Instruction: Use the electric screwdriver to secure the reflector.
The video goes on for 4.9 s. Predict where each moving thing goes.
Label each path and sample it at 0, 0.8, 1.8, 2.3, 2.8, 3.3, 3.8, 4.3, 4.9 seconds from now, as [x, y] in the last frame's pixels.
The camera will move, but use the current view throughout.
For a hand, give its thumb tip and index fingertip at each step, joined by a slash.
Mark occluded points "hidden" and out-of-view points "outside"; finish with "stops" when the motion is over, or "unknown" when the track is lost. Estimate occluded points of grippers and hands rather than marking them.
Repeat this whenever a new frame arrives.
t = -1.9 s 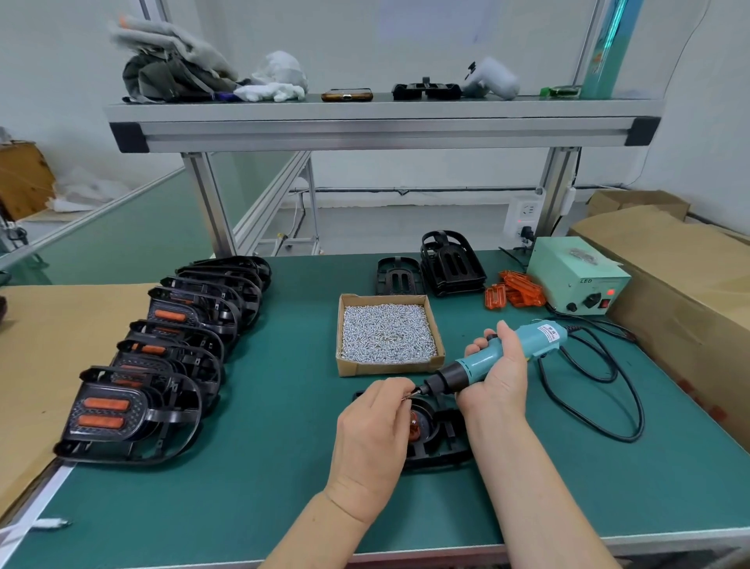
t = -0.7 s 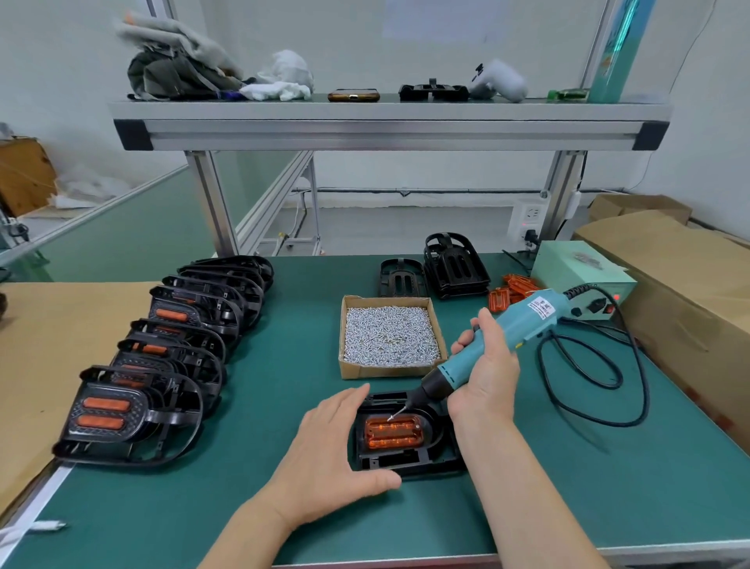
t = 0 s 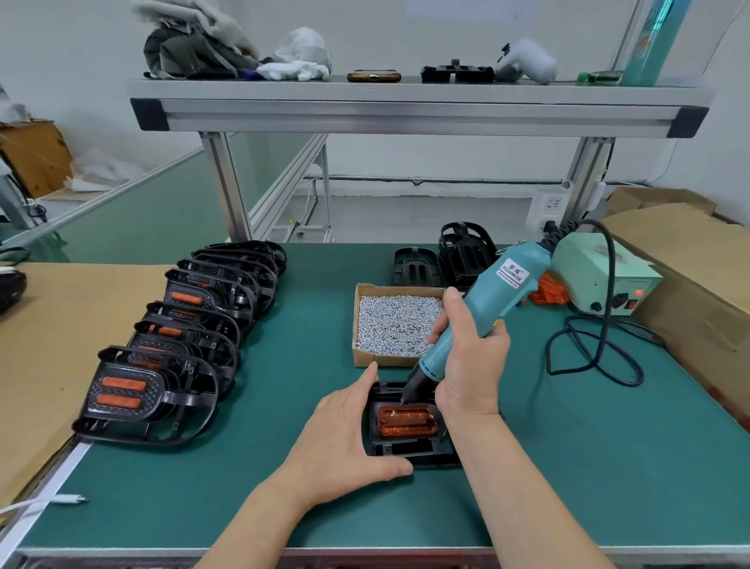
teal electric screwdriver: [478, 312] [443, 310] [424, 307] [442, 307] [553, 319] [550, 359] [530, 357] [530, 356] [537, 370]
black pedal bracket with orange reflector: [428, 425] [429, 425] [429, 425] [427, 424] [432, 421] [427, 421] [430, 422] [421, 412] [408, 389]
left hand: [412, 467]/[373, 358] [411, 466]/[373, 357] [412, 463]/[380, 358] [409, 463]/[376, 360] [410, 464]/[376, 360] [400, 457]/[389, 375] [408, 468]/[394, 378] [402, 453]/[387, 379] [386, 421]/[381, 381]
right hand: [447, 290]/[453, 306] [406, 296]/[411, 306] [386, 302]/[393, 311] [400, 293]/[410, 302] [552, 283]/[542, 297] [549, 340]/[546, 348] [524, 349]/[520, 361] [522, 354]/[524, 383] [471, 377]/[471, 326]

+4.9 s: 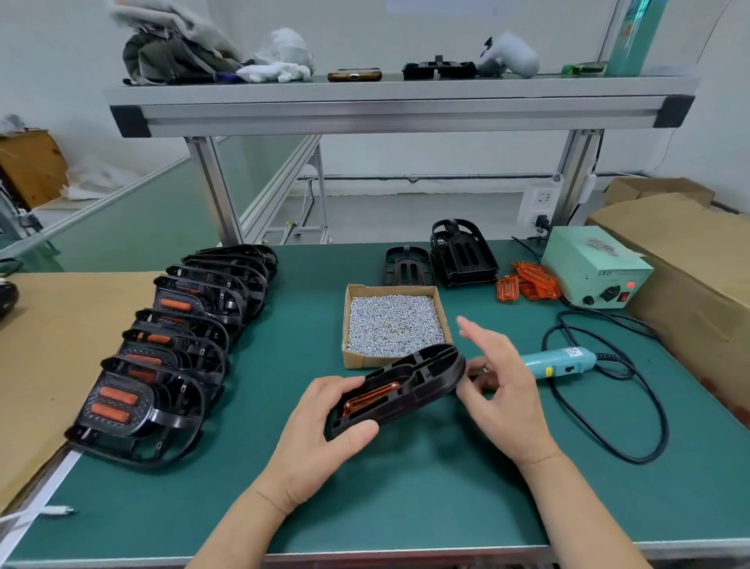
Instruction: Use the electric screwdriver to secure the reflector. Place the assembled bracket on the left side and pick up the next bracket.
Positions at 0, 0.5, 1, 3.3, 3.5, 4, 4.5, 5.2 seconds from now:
black pedal bracket with orange reflector: [395, 389] [392, 381] [400, 344] [323, 271] [324, 268] [315, 273] stops
black pedal bracket: [408, 266] [408, 266] [408, 266] [408, 266] [408, 266] [407, 267] [402, 245] [375, 248]
left hand: [372, 423]/[368, 382] [356, 408]/[345, 364] [373, 373]/[383, 395] [308, 269]/[315, 284] [333, 252]/[334, 268] [380, 269]/[374, 267] [373, 250]/[372, 251] [350, 268]/[348, 281]
right hand: [460, 376]/[457, 325] [450, 374]/[449, 367] [459, 369]/[455, 364] [358, 365]/[369, 379] [356, 365]/[369, 379] [357, 368]/[370, 383] [358, 367]/[372, 382] [426, 261]/[469, 224]

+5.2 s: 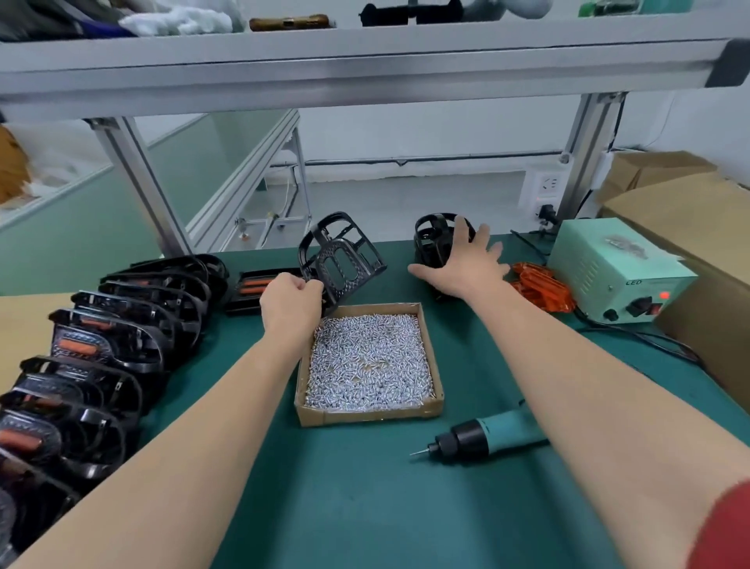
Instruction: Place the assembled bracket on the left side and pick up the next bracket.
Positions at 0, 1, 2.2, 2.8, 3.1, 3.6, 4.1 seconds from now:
black pedal bracket: [341, 258] [332, 267] [315, 307] [338, 320] [348, 373] [362, 414] [364, 516]
stack of black pedal brackets: [443, 249] [439, 274] [468, 327] stops
pile of orange reflectors: [541, 287] [541, 287] [539, 318] [553, 326] stops
left hand: [311, 284]/[307, 301] [303, 293]/[304, 302] [287, 342]/[290, 346] [292, 342]/[293, 348] [291, 374]/[290, 385] [306, 449]/[314, 427] outside/[329, 558]
right hand: [408, 268]/[459, 220] [423, 304]/[449, 238] [511, 263]/[521, 286] [431, 277]/[427, 272] [395, 335]/[394, 321] [406, 402]/[402, 391] [528, 372]/[509, 350]

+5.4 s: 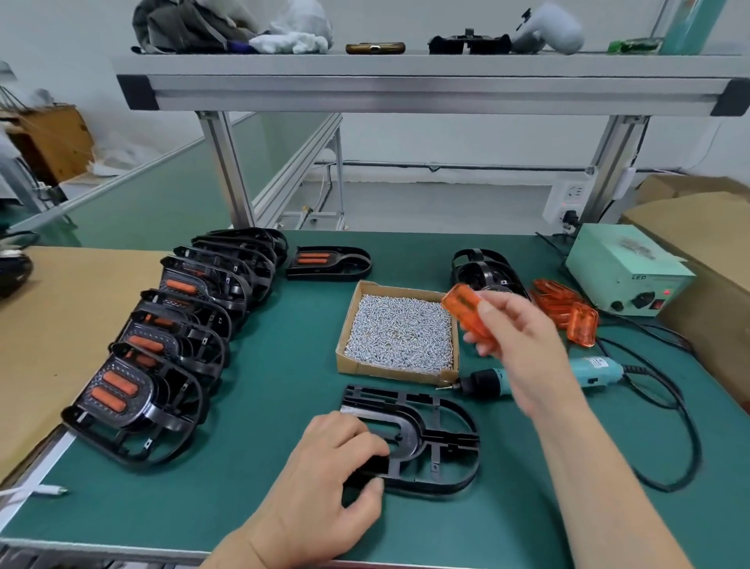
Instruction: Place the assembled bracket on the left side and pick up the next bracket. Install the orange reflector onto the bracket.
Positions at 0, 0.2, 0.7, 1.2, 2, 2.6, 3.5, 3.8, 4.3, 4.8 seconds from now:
orange reflector: [471, 314] [418, 335] [400, 360] [384, 376] [374, 368] [378, 364] [379, 389] [379, 386] [384, 379] [377, 419]
left hand: [377, 477]/[388, 455] [377, 452]/[377, 429] [357, 375]/[355, 345] [370, 395]/[360, 355] [370, 397]/[343, 339] [375, 392]/[348, 343] [362, 389]/[363, 372] [358, 387]/[359, 368] [322, 403]/[350, 357] [321, 400]/[353, 365]
right hand: [479, 307]/[470, 300] [427, 328]/[420, 317] [415, 332]/[390, 341] [394, 350]/[376, 360] [387, 376]/[383, 340] [391, 361]/[394, 346] [380, 365]/[380, 360] [388, 402]/[381, 357] [389, 399]/[394, 342] [381, 435]/[384, 408]

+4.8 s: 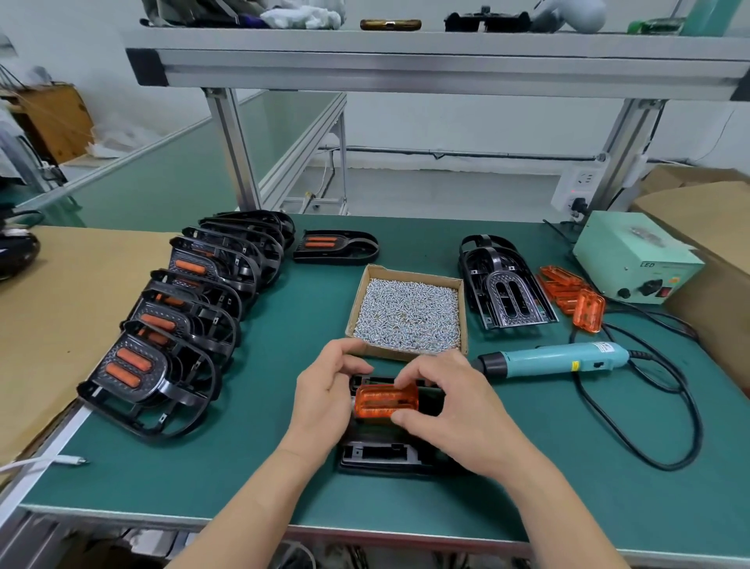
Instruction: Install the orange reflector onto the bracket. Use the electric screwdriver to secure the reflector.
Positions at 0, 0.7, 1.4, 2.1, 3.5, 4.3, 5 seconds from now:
teal electric screwdriver: [551, 359] [551, 359] [551, 359] [592, 347] [578, 334] [580, 326] [576, 327]
black pedal bracket: [404, 432] [404, 432] [439, 425] stops
orange reflector: [387, 401] [387, 423] [412, 421] stops
left hand: [333, 381]/[364, 348] [397, 390]/[388, 371] [479, 352]/[468, 329] [546, 369]/[529, 332] [408, 326]/[415, 321] [420, 335]/[431, 337] [439, 376]/[440, 365]
right hand: [394, 415]/[396, 389] [400, 408]/[395, 419] [560, 375]/[563, 370] [587, 313]/[563, 324] [582, 294]/[572, 305] [583, 281]/[574, 296] [573, 278]/[575, 292]

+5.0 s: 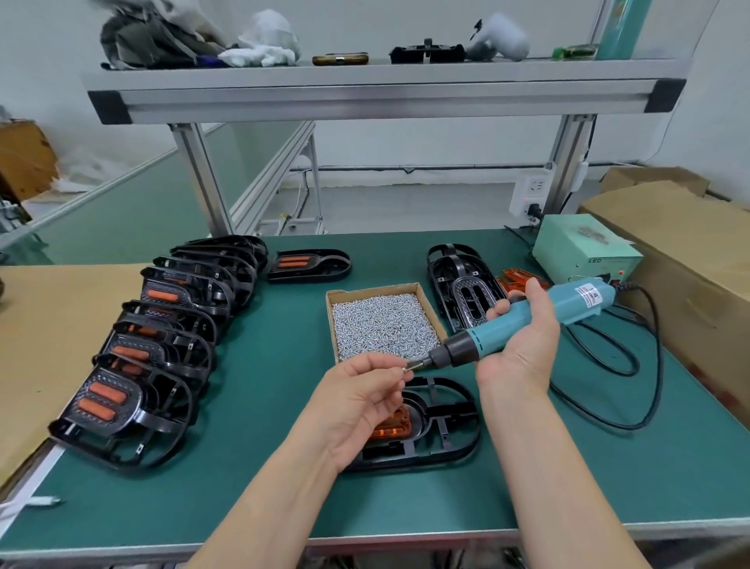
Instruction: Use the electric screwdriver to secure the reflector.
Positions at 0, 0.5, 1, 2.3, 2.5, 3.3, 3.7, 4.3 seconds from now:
teal electric screwdriver: [525, 321] [526, 324] [526, 324] [498, 309] [495, 308] [462, 301] [470, 308] [530, 297]
left hand: [406, 378]/[407, 368] [405, 387]/[401, 376] [404, 385]/[399, 380] [417, 462]/[392, 377] stops
right hand: [521, 277]/[524, 290] [521, 278]/[524, 292] [515, 280]/[520, 292] [462, 286]/[466, 311] [457, 286]/[463, 314] [423, 289]/[428, 312] [430, 293]/[434, 317] [496, 266]/[500, 279]

